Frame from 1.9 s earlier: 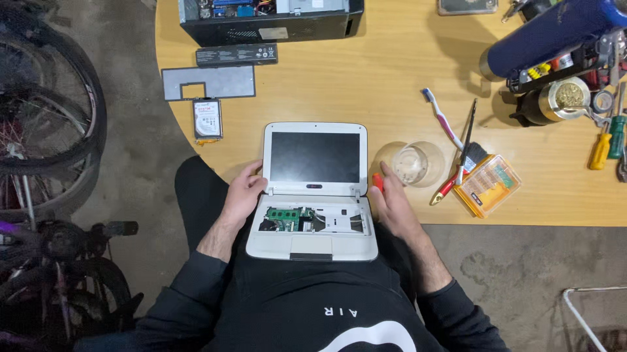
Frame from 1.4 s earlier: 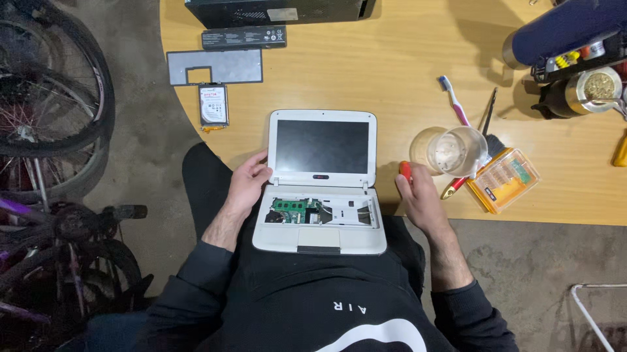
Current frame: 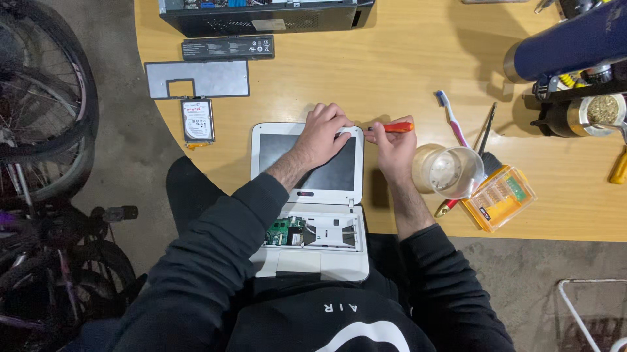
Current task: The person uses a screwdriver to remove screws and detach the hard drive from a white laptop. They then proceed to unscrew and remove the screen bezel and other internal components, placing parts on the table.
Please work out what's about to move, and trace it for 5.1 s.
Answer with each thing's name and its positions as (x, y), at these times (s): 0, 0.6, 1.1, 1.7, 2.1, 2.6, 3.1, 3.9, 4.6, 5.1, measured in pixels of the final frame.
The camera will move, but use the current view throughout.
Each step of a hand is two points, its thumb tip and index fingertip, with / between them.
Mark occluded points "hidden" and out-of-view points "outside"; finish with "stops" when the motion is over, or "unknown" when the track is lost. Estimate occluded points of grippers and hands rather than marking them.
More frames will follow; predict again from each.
red-handled screwdriver: (391, 128) (371, 122) (387, 109) (393, 132) (393, 140) (389, 144) (365, 134) (373, 147) (397, 134) (389, 135)
right hand: (377, 124)/(386, 122) (356, 122)/(369, 122) (376, 106)/(381, 109) (380, 125)/(386, 126) (380, 132)/(388, 134) (376, 134)/(388, 139) (352, 137)/(369, 137) (355, 141)/(363, 137) (387, 122)/(387, 129) (381, 128)/(389, 126)

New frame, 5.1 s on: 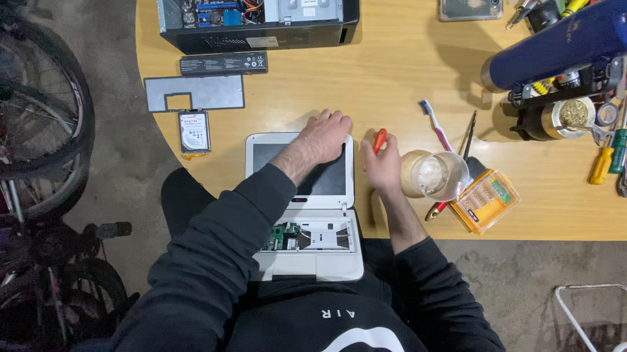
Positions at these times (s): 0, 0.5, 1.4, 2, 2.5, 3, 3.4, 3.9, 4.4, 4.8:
white laptop: (301, 208) (302, 208) (301, 212) (298, 213) (297, 212) (295, 214) (309, 220) stops
red-handled screwdriver: (379, 142) (371, 142) (357, 142) stops
white screen bezel: (300, 170) (301, 169) (298, 173) (296, 175) (294, 173) (298, 173) (314, 181) (315, 182) (312, 182) (310, 182)
left hand: (335, 141)/(345, 128) (338, 141)/(340, 130) (325, 144)/(336, 130) (311, 148)/(310, 132) (299, 148)/(304, 129) (291, 148)/(285, 133) (310, 156)/(305, 142) (318, 160)/(308, 140) (313, 158)/(291, 141) (304, 162)/(281, 145)
right hand: (371, 135)/(378, 133) (343, 146)/(348, 129) (342, 149)/(344, 138) (321, 150)/(320, 134) (320, 151)/(319, 136) (304, 151)/(303, 136) (322, 160)/(321, 145) (323, 160)/(321, 146) (325, 159)/(327, 144) (327, 162)/(331, 147)

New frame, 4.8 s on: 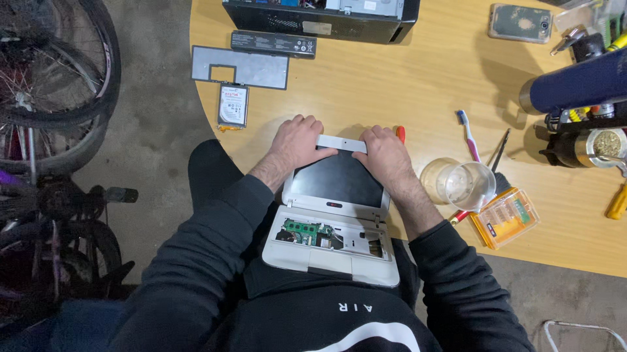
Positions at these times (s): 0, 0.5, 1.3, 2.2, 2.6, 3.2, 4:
white laptop: (333, 212) (334, 211) (336, 212) (335, 212) (337, 203) (338, 191) (338, 190)
red-handled screwdriver: (401, 136) (401, 136) (401, 136) (401, 136) (401, 136) (401, 136) (448, 151)
white screen bezel: (338, 174) (340, 175) (342, 176) (342, 175) (344, 163) (346, 148) (345, 149)
left hand: (336, 153)/(317, 133) (320, 148)/(298, 139) (294, 146)/(290, 166) (297, 182)/(293, 182) (290, 178)/(285, 164) (296, 170)/(290, 148) (310, 185)/(299, 171)
right hand: (358, 157)/(364, 143) (379, 158)/(396, 154) (394, 171)/(395, 182) (387, 200)/(392, 200) (393, 190)/(395, 181) (394, 178)/(401, 165) (422, 163)/(434, 155)

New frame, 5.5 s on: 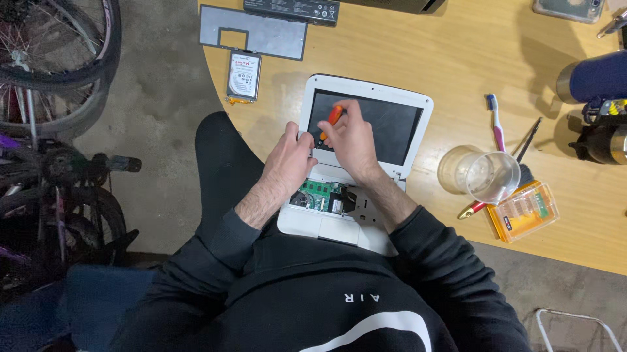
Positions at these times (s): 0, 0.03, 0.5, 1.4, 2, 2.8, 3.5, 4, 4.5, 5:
red-handled screwdriver: (330, 122) (330, 122) (330, 123) (331, 127) (375, 140) (432, 179) (453, 154) (463, 85) (453, 93) (447, 103)
white screen bezel: (363, 127) (363, 127) (363, 127) (362, 128) (367, 132) (365, 127) (391, 99) (400, 32) (397, 46) (392, 62)
left hand: (315, 163)/(308, 149) (315, 163)/(308, 149) (315, 163)/(307, 149) (315, 163)/(308, 150) (315, 164)/(312, 151) (299, 162)/(287, 124) (311, 125)/(312, 105) (322, 52)/(323, 42) (322, 65)/(325, 58) (328, 69)/(327, 73)
right hand: (323, 122)/(337, 104) (321, 123)/(336, 105) (323, 125)/(329, 106) (325, 131)/(338, 110) (364, 142)/(380, 117) (415, 171)/(416, 169) (435, 148)/(443, 138) (444, 81)/(456, 72) (439, 93)/(447, 82) (437, 104)/(445, 94)

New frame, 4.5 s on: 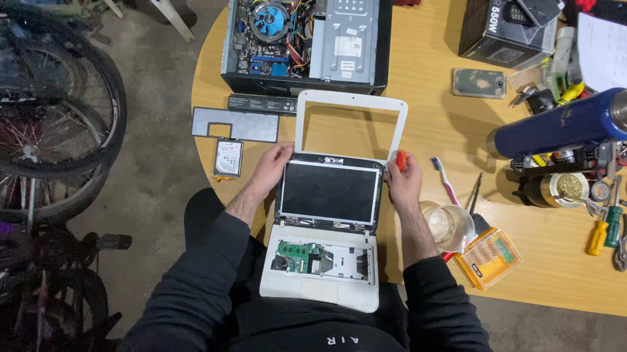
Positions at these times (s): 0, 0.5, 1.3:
red-handled screwdriver: (401, 161) (399, 169) (389, 218)
left hand: (290, 148)/(293, 142) (294, 152)/(296, 153) (276, 204)/(279, 196)
right hand: (391, 162)/(395, 153) (391, 171)/(397, 161) (381, 216)/(380, 209)

